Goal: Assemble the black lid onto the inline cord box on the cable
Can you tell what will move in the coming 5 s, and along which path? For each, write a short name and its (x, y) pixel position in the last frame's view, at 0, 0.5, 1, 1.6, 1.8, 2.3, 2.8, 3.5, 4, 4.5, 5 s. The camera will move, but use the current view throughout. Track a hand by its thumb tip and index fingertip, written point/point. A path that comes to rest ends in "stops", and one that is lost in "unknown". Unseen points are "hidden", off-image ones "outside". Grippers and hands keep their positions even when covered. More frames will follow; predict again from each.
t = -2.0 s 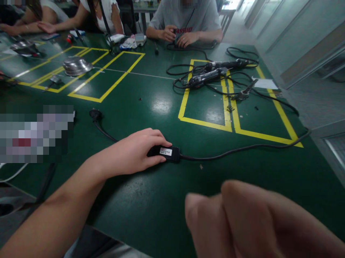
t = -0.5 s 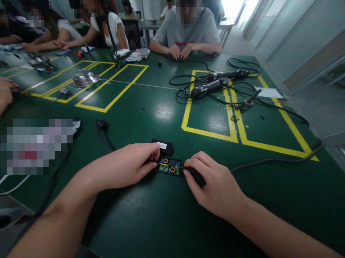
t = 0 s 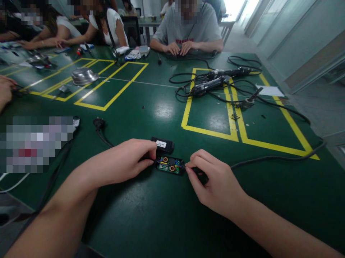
black lid with white label: (162, 145) (162, 145) (170, 163) (171, 165) (171, 157) (166, 144) (166, 144) (166, 144) (165, 143) (171, 162) (171, 162)
inline cord box with circuit board and cable: (170, 166) (170, 165) (172, 171) (172, 172) (174, 171) (170, 166) (171, 163) (172, 164) (171, 163) (173, 168) (172, 168)
left hand: (152, 162)/(150, 165) (159, 148)/(166, 142) (164, 170)/(175, 158) (164, 171)/(177, 162) (167, 164)/(175, 153) (159, 157)/(157, 157) (158, 160)/(155, 162) (160, 155)/(160, 158) (158, 147)/(167, 129) (164, 168)/(174, 157) (164, 168)/(173, 158)
right hand: (190, 167)/(187, 174) (190, 167)/(185, 166) (181, 174)/(180, 154) (180, 173)/(178, 162) (182, 172)/(186, 160) (187, 168)/(183, 172) (190, 165)/(185, 166) (190, 167)/(188, 172) (189, 171)/(185, 160) (183, 170)/(181, 155) (181, 169)/(180, 160)

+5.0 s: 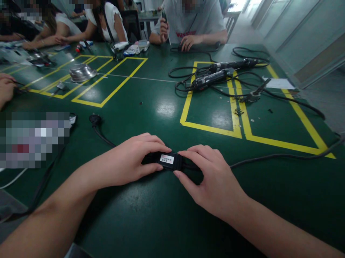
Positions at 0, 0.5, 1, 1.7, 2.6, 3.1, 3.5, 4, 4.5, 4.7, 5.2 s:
black lid with white label: (168, 160) (162, 142) (161, 141) (161, 141) (167, 162) (166, 162) (167, 159) (168, 136) (169, 131) (169, 130) hidden
inline cord box with circuit board and cable: (169, 166) (167, 162) (167, 164) (167, 162) (168, 168) (168, 168) (167, 166) (169, 157) (173, 156) (173, 155) (170, 155)
left hand: (160, 166)/(170, 156) (157, 148)/(156, 146) (153, 163)/(149, 164) (149, 158)/(149, 164) (158, 168)/(170, 158) (159, 168)/(171, 159) (160, 165)/(171, 152) (161, 142)/(169, 133) (164, 135)/(170, 126) (166, 133)/(168, 125) unknown
right hand: (178, 168)/(177, 157) (186, 167)/(184, 169) (185, 165)/(181, 168) (189, 163)/(185, 172) (179, 170)/(176, 157) (177, 169)/(174, 161) (175, 167)/(176, 155) (174, 163)/(182, 144) (168, 159)/(180, 148) (169, 157)/(183, 139) (171, 153)/(184, 133)

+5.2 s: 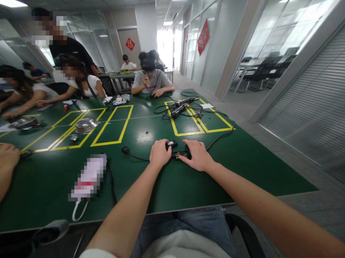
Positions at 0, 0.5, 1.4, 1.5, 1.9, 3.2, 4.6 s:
black lid with white label: hidden hidden (171, 143) (172, 143) (182, 152) (184, 153) (173, 145)
right hand: (179, 155)/(180, 141) (178, 153)/(180, 139) (177, 156)/(179, 138) (177, 156)/(178, 138) (179, 162)/(181, 138) (183, 163)/(181, 145) (188, 157)/(188, 156)

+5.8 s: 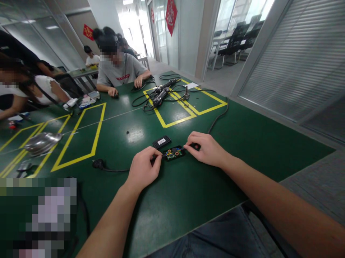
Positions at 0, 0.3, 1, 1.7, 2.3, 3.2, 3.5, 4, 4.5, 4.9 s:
black lid with white label: (162, 143) (162, 143) (159, 143) (175, 151) (160, 144) (161, 145) (161, 145) (161, 144) (158, 142) (177, 151)
left hand: (158, 155)/(160, 159) (159, 154)/(162, 152) (157, 148)/(158, 142) (172, 158)/(176, 150) (156, 149)/(158, 148) (161, 156)/(161, 159) (159, 157)/(162, 158) (157, 151)/(161, 148) (155, 147)/(158, 141) (172, 159)/(177, 150)
right hand: (184, 146)/(187, 150) (184, 146)/(187, 149) (182, 152)/(181, 147) (178, 158)/(180, 148) (183, 151)/(185, 150) (184, 148)/(182, 150) (187, 149)/(187, 152) (185, 149)/(187, 151) (186, 148)/(183, 149) (186, 146)/(182, 148)

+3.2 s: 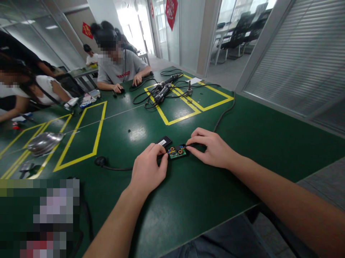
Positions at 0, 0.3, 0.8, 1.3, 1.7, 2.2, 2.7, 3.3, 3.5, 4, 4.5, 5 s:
black lid with white label: (163, 143) (163, 143) (163, 143) (160, 140) (180, 150) (179, 150) (180, 150) (178, 151) (172, 143) (164, 143) stops
left hand: (163, 154)/(164, 158) (162, 156)/(164, 157) (159, 150)/(164, 146) (157, 145)/(160, 139) (175, 157)/(181, 148) (172, 156)/(179, 150) (174, 157)/(179, 150) (173, 157)/(178, 150) (167, 150)/(171, 144) (160, 150)/(160, 156) (160, 152)/(159, 160) (161, 152)/(157, 161)
right hand: (188, 146)/(185, 148) (191, 147)/(191, 150) (189, 147)/(191, 149) (189, 146)/(187, 147) (189, 144)/(185, 146) (190, 145)/(184, 146) (189, 145)/(186, 148) (188, 147)/(186, 148) (187, 146)/(186, 148) (188, 145)/(192, 148) (185, 144)/(196, 148) (189, 142)/(196, 147)

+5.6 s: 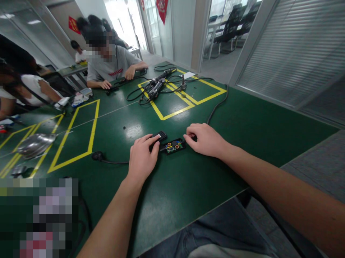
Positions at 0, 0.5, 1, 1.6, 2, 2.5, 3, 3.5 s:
black lid with white label: (158, 138) (173, 144) (174, 143) (174, 145) (167, 139) (161, 139) stops
left hand: (155, 143)/(158, 137) (170, 150)/(174, 143) (171, 150)/(175, 142) (170, 151)/(174, 143) (165, 144)/(166, 137) (156, 144)/(156, 151) (162, 145)/(154, 158) (160, 147)/(154, 155)

